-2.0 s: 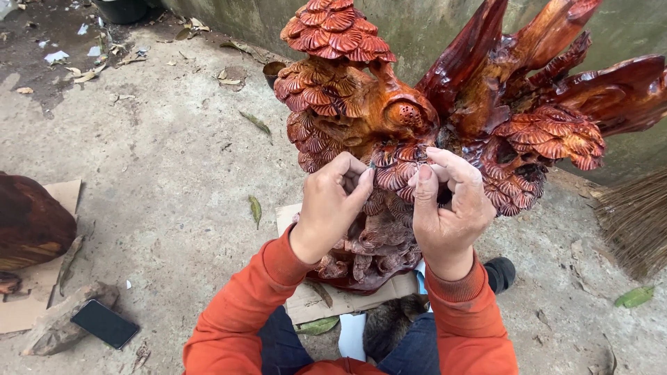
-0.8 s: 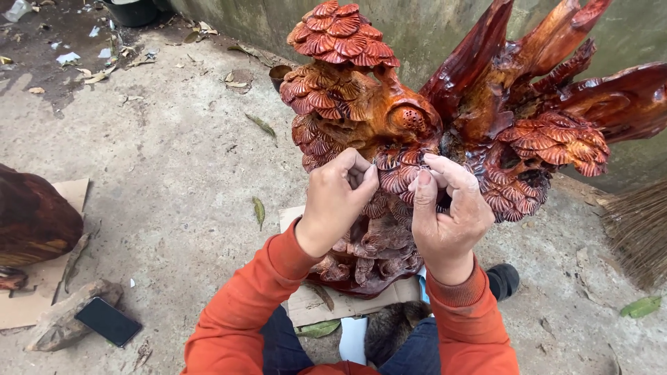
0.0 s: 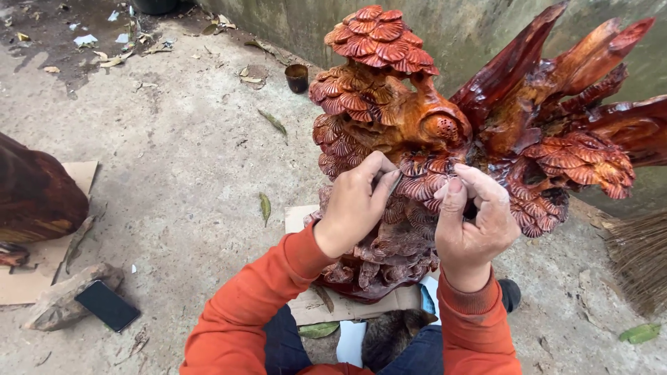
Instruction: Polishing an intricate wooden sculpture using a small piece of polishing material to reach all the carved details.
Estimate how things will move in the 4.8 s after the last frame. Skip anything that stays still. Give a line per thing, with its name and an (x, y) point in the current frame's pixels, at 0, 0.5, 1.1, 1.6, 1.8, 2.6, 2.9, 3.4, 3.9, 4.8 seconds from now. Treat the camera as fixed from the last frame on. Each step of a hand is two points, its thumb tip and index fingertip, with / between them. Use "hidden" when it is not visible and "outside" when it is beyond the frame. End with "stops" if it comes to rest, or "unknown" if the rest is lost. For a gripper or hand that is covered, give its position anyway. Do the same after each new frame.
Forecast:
small folded piece of light blue sandpaper: (396, 182) (411, 160) (417, 161) (422, 163) (423, 172) (416, 173) (419, 182) (416, 177) (423, 182) (412, 187)
left hand: (395, 174)/(398, 177) (406, 159)/(406, 166) (417, 154)/(415, 153) (416, 163)/(417, 159) (411, 171)/(421, 164) (400, 175)/(416, 167) (396, 191)/(413, 179) (395, 182)/(413, 173) (402, 180)/(419, 176) (392, 187)/(407, 179)
right hand: (458, 176)/(459, 165) (461, 175)/(465, 163) (460, 174)/(461, 167) (475, 179)/(476, 167) (477, 179)/(477, 171) (474, 181)/(475, 173) (472, 186)/(478, 181) (469, 175)/(475, 175) (487, 177)/(480, 165) (477, 177)/(479, 171)

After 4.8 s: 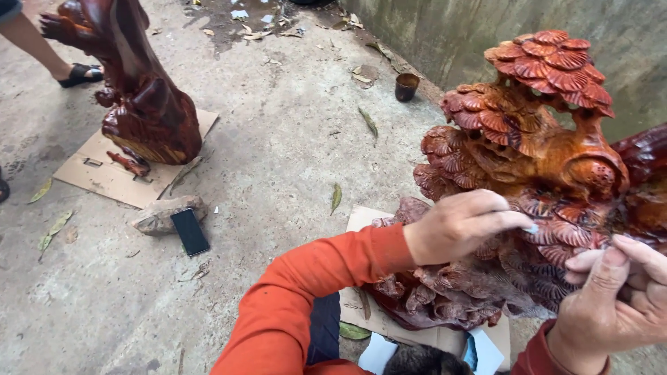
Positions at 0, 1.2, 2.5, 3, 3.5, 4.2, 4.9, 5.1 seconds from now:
small folded piece of light blue sandpaper: (532, 228) (587, 238) (599, 231) (586, 229) (576, 223) (587, 229) (540, 209) (568, 215)
left hand: (505, 221)/(531, 218) (563, 220)/(590, 226) (562, 225)/(599, 218) (549, 225)/(586, 220) (537, 216)/(578, 213) (546, 218)/(587, 221) (511, 203)/(537, 202) (539, 207)/(573, 210)
right hand: (620, 245)/(625, 240) outside outside outside (656, 259)/(643, 252) outside/(657, 263) (649, 265)/(643, 261) (651, 259)/(632, 256)

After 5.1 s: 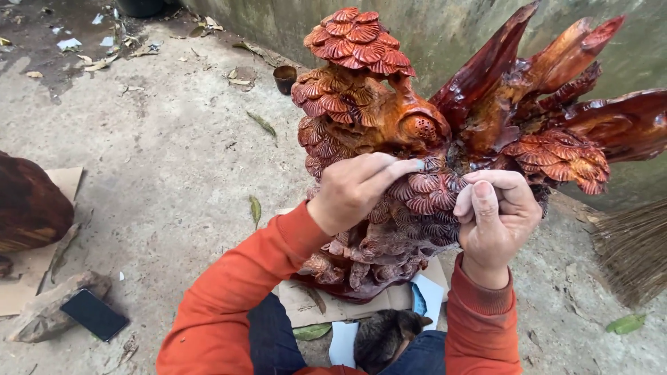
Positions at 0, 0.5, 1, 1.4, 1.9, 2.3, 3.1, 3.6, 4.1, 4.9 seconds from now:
small folded piece of light blue sandpaper: (420, 165) (414, 231) (510, 225) (474, 201) (460, 202) (494, 184) (457, 197) (459, 203) (475, 186) (472, 188)
left hand: (398, 166)/(421, 160) (400, 232)/(393, 231) (437, 224)/(430, 220) (427, 204)/(439, 172) (423, 203)/(433, 168) (416, 206)/(424, 173) (416, 205)/(423, 171) stops
right hand: (483, 178)/(474, 179) (453, 237)/(452, 217) (512, 226)/(517, 221) (483, 198)/(482, 196) (466, 193)/(465, 195) (499, 180)/(505, 180) (469, 182)/(463, 189) (477, 192)/(463, 192) (492, 182)/(480, 181) (489, 183)/(478, 180)

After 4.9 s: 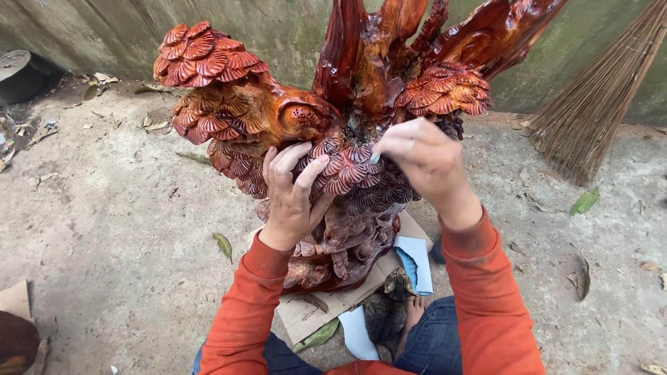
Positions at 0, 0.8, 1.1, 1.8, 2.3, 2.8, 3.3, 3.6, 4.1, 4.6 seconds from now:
small folded piece of light blue sandpaper: (375, 157) (366, 179) (404, 169) (371, 186) (352, 195) hidden hidden hidden hidden hidden
right hand: (388, 146)/(377, 148) (380, 164)/(364, 169) (410, 160)/(403, 159) (360, 191)/(361, 195) (363, 194)/(362, 197) (378, 193)/(374, 198) (379, 189)/(376, 196) (378, 185)/(379, 193) (362, 188)/(365, 193) (365, 190)/(373, 193)

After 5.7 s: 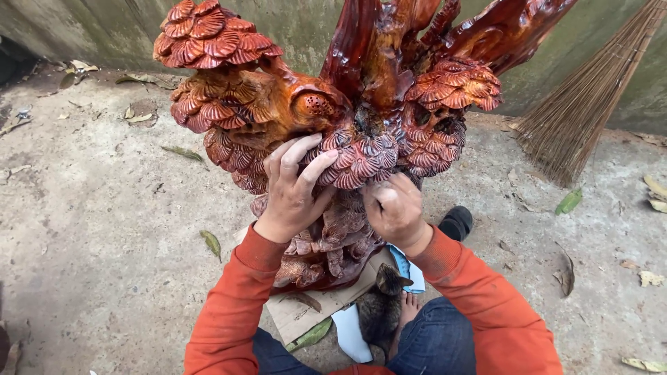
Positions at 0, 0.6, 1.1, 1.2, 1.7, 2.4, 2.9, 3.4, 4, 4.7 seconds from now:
small folded piece of light blue sandpaper: hidden hidden hidden hidden (383, 182) (376, 187) (373, 186) (374, 188) (381, 184) (355, 188)
right hand: (369, 183)/(372, 193) (378, 187)/(377, 191) (387, 173)/(388, 176) (384, 174)/(386, 179) (388, 173)/(392, 174) (382, 180)/(382, 182) (381, 177)/(384, 181) (383, 177)/(382, 178) (387, 174)/(388, 174) (363, 190)/(361, 192)

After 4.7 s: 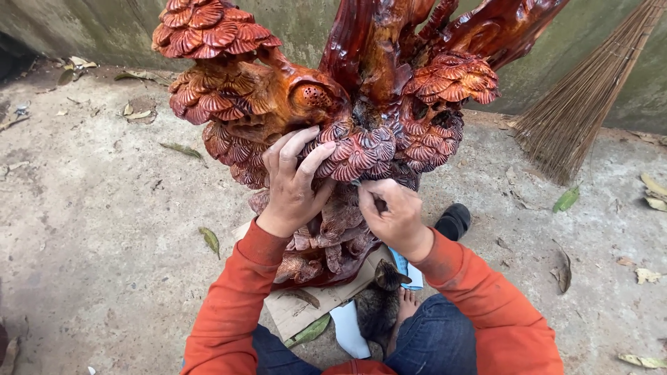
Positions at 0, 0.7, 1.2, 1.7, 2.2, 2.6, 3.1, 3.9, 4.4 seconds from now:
small folded piece of light blue sandpaper: (355, 182) (357, 183) (357, 184) (349, 179) (344, 182) (338, 185) (337, 208) hidden hidden
left hand: (337, 169)/(336, 143) (334, 169)/(334, 143) (314, 176)/(329, 149) (310, 169)/(324, 144) (309, 172)/(325, 145) (317, 169)/(325, 145) (337, 236)/(326, 213) (297, 176)/(296, 174) (296, 190)/(299, 190)
right hand: (363, 185)/(362, 186) (380, 180)/(379, 181) (368, 190)/(370, 189) (363, 184)/(363, 184) (356, 190)/(357, 192) (349, 192)/(350, 191) (341, 215)/(342, 208) (348, 165)/(355, 163) (346, 154)/(350, 149)

